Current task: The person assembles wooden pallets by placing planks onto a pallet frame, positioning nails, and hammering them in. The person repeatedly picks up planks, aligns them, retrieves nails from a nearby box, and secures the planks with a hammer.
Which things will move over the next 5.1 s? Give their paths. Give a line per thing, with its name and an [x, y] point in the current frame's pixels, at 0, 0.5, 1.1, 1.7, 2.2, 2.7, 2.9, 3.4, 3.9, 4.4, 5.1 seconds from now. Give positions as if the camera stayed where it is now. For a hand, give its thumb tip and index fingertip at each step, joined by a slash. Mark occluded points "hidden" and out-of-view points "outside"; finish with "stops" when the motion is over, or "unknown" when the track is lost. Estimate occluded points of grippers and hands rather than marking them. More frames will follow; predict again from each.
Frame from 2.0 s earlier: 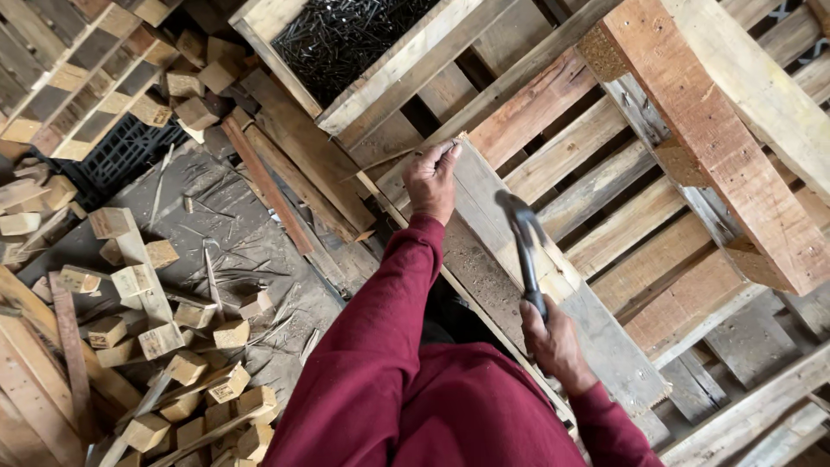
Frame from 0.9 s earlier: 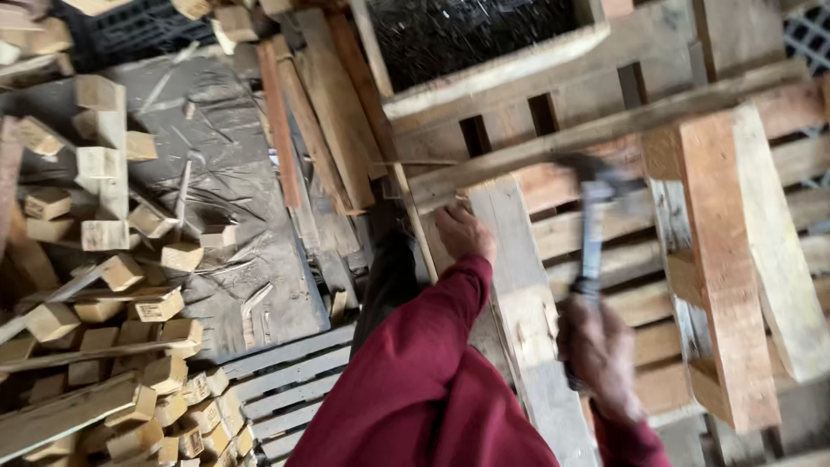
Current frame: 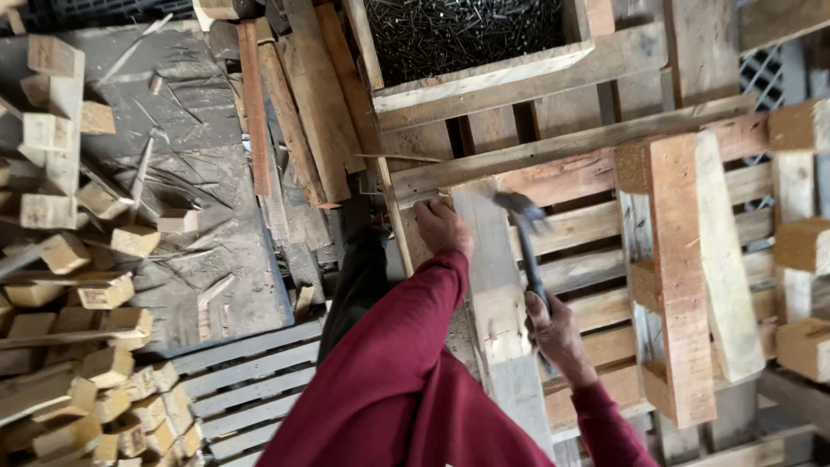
claw hammer with black grip: [530, 262] [530, 268] [516, 314] [500, 320] [508, 305] [673, 435] [540, 309] [546, 313] [528, 293] [517, 275] outside
small bunch of dark nails: [441, 198] [438, 200] [439, 244] [444, 242] [457, 211] hidden hidden hidden hidden hidden [507, 341]
left hand: [431, 196]/[434, 203] [432, 191]/[438, 198] [433, 230]/[446, 224] [443, 234]/[445, 235] [475, 214]/[476, 207] [428, 204]/[440, 202] [431, 225]/[441, 222] [422, 226]/[433, 227] [416, 227]/[428, 224] [400, 228]/[411, 232] [525, 331]/[521, 334]
right hand: [559, 283]/[549, 296] [540, 299]/[532, 316] [495, 364]/[490, 359] [474, 366]/[470, 368] [483, 351]/[471, 348] [574, 413]/[555, 371] [511, 329]/[503, 320] [537, 310]/[559, 319] [546, 310]/[536, 321] [515, 318]/[523, 314] outside

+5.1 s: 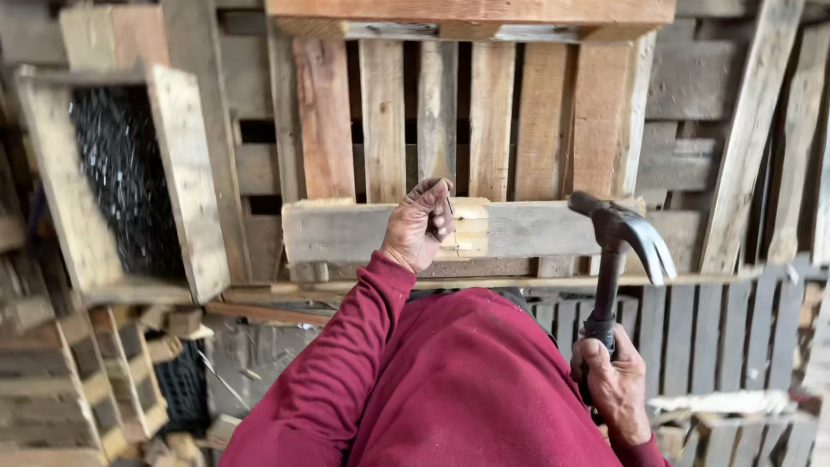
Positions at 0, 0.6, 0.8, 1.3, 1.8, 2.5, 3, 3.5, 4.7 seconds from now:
claw hammer with black grip: [608, 285] [593, 363] [539, 274] [532, 283] [530, 293] [528, 302] [562, 310] [520, 295] [516, 275]
small bunch of dark nails: [444, 210] [398, 199] [409, 210] [380, 224] [453, 204] [467, 219] [411, 169] [416, 163] [439, 213]
left hand: [437, 187]/[443, 189] [405, 197]/[404, 197] [416, 205]/[414, 204] [393, 221]/[395, 222] [466, 205]/[466, 197] [479, 220]/[481, 213] [415, 150]/[420, 153] [423, 162]/[420, 146] [455, 216]/[452, 210]
right hand: [588, 340]/[585, 337] [525, 370]/[516, 359] [524, 325]/[519, 335] [536, 335]/[536, 341] [517, 328]/[515, 339] [504, 346]/[501, 343] [527, 347]/[517, 342] [524, 322]/[526, 324] [509, 327]/[505, 331]

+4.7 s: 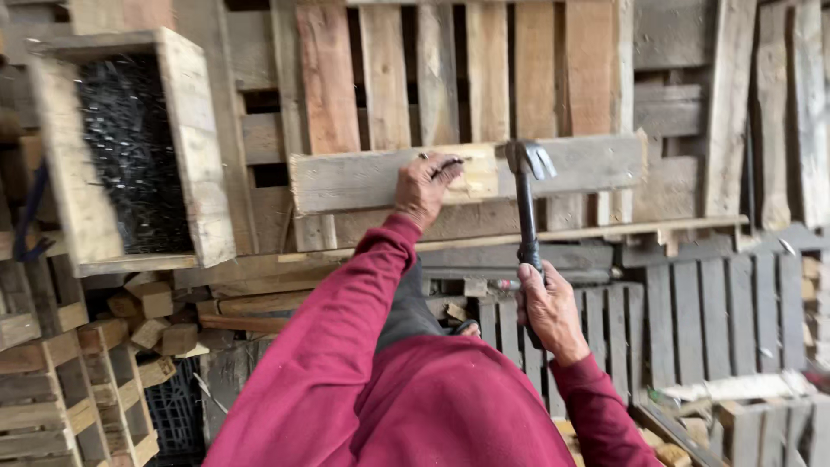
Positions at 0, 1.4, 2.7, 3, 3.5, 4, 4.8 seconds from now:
claw hammer with black grip: [527, 221] [677, 165] [512, 245] [646, 244] [511, 258] [420, 138] [163, 161]
wooden pallet with blocks: [460, 71] [460, 71] [460, 71] [460, 71] [460, 71] [460, 71] outside
small bunch of dark nails: [445, 166] [400, 127] [408, 130] [411, 136] [429, 148] hidden hidden
left hand: [461, 166]/[457, 163] [405, 127]/[399, 114] [410, 127]/[404, 115] [418, 136]/[414, 126] [432, 143]/[431, 138] [122, 102]/[90, 98] [188, 169]/[163, 170]
right hand: [525, 272]/[520, 282] [636, 257]/[608, 270] [522, 272]/[525, 289] [590, 307]/[567, 289] [511, 284]/[513, 290] [450, 175]/[461, 178] [487, 134]/[489, 126]

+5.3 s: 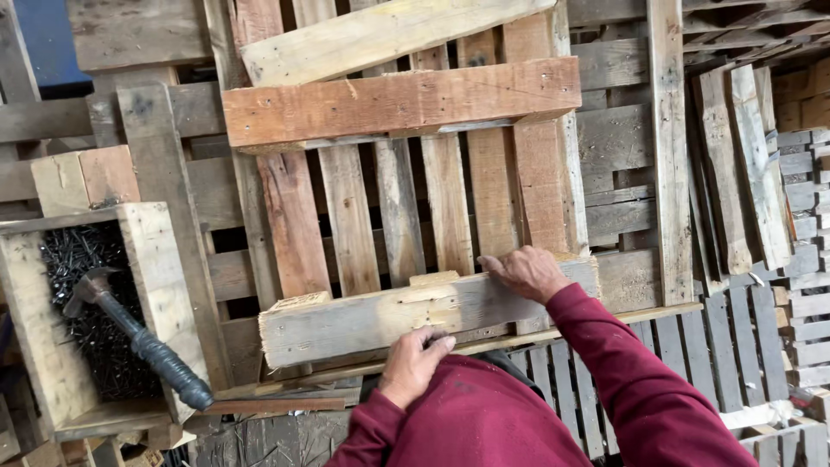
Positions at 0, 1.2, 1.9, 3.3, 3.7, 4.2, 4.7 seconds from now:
wooden pallet with blocks: [409, 143] [404, 178] [513, 176] [465, 204] [454, 100] [397, 62] [368, 75]
left hand: [445, 335]/[445, 336] [404, 373]/[416, 361] [390, 345]/[403, 342] [243, 237]/[250, 278] outside [424, 134]/[413, 116] [518, 282]/[503, 209]
right hand: [481, 262]/[503, 273] [419, 131]/[447, 150] [565, 168]/[568, 182] [486, 231]/[479, 241] [467, 115]/[457, 123] [406, 49]/[399, 51] [533, 122]/[554, 90]

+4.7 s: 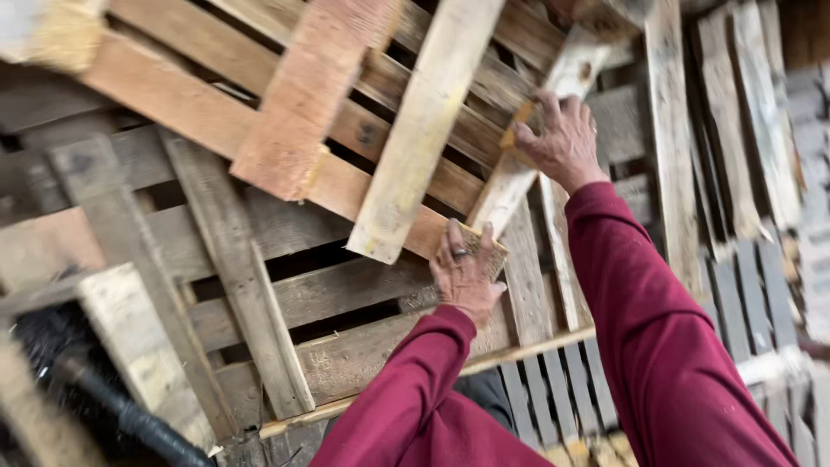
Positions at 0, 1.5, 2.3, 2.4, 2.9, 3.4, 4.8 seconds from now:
claw hammer with black grip: [123, 413] [123, 413] [123, 413] [123, 413] [123, 413] [158, 403] [369, 428]
wooden pallet with blocks: [324, 84] [363, 199] [379, 126] [377, 113] [398, 183] stops
left hand: [511, 294]/[487, 221] [297, 153]/[286, 194] [258, 37]/[253, 45] [253, 60]/[245, 55] [173, 441]/[170, 452] [250, 434]/[268, 426] [248, 286]/[247, 288]
right hand: [511, 124]/[531, 84] [354, 125]/[379, 130] [369, 46]/[398, 65] [367, 51]/[380, 50] [410, 336]/[405, 330] [332, 385]/[323, 364] [381, 408]/[389, 387]

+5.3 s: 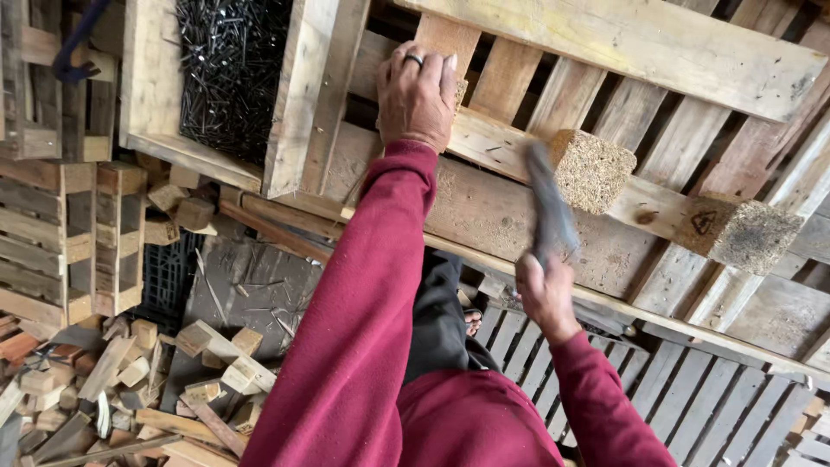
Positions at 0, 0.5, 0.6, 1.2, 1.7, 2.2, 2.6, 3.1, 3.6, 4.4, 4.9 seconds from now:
claw hammer with black grip: [549, 227] [496, 245] [467, 309] [513, 197] [502, 181] [537, 191] [498, 236] [494, 266] [531, 260] [568, 303] [642, 284]
left hand: [453, 58]/[442, 64] [442, 57]/[439, 51] [443, 58]/[439, 52] [450, 58]/[445, 52] [446, 54]/[441, 50] [446, 53]/[438, 47] [443, 61]/[439, 59] [443, 63]/[439, 64] [448, 62]/[442, 59] [494, 74]/[501, 64] [594, 127]/[574, 112]
right hand: [533, 258]/[524, 272] [503, 279]/[518, 279] [498, 302]/[514, 282] [519, 220]/[521, 229] [506, 223]/[514, 228] [525, 219]/[520, 236] [502, 285]/[513, 282] [512, 291]/[522, 284] [507, 280]/[515, 266] [557, 328]/[545, 338] [625, 300]/[592, 313]

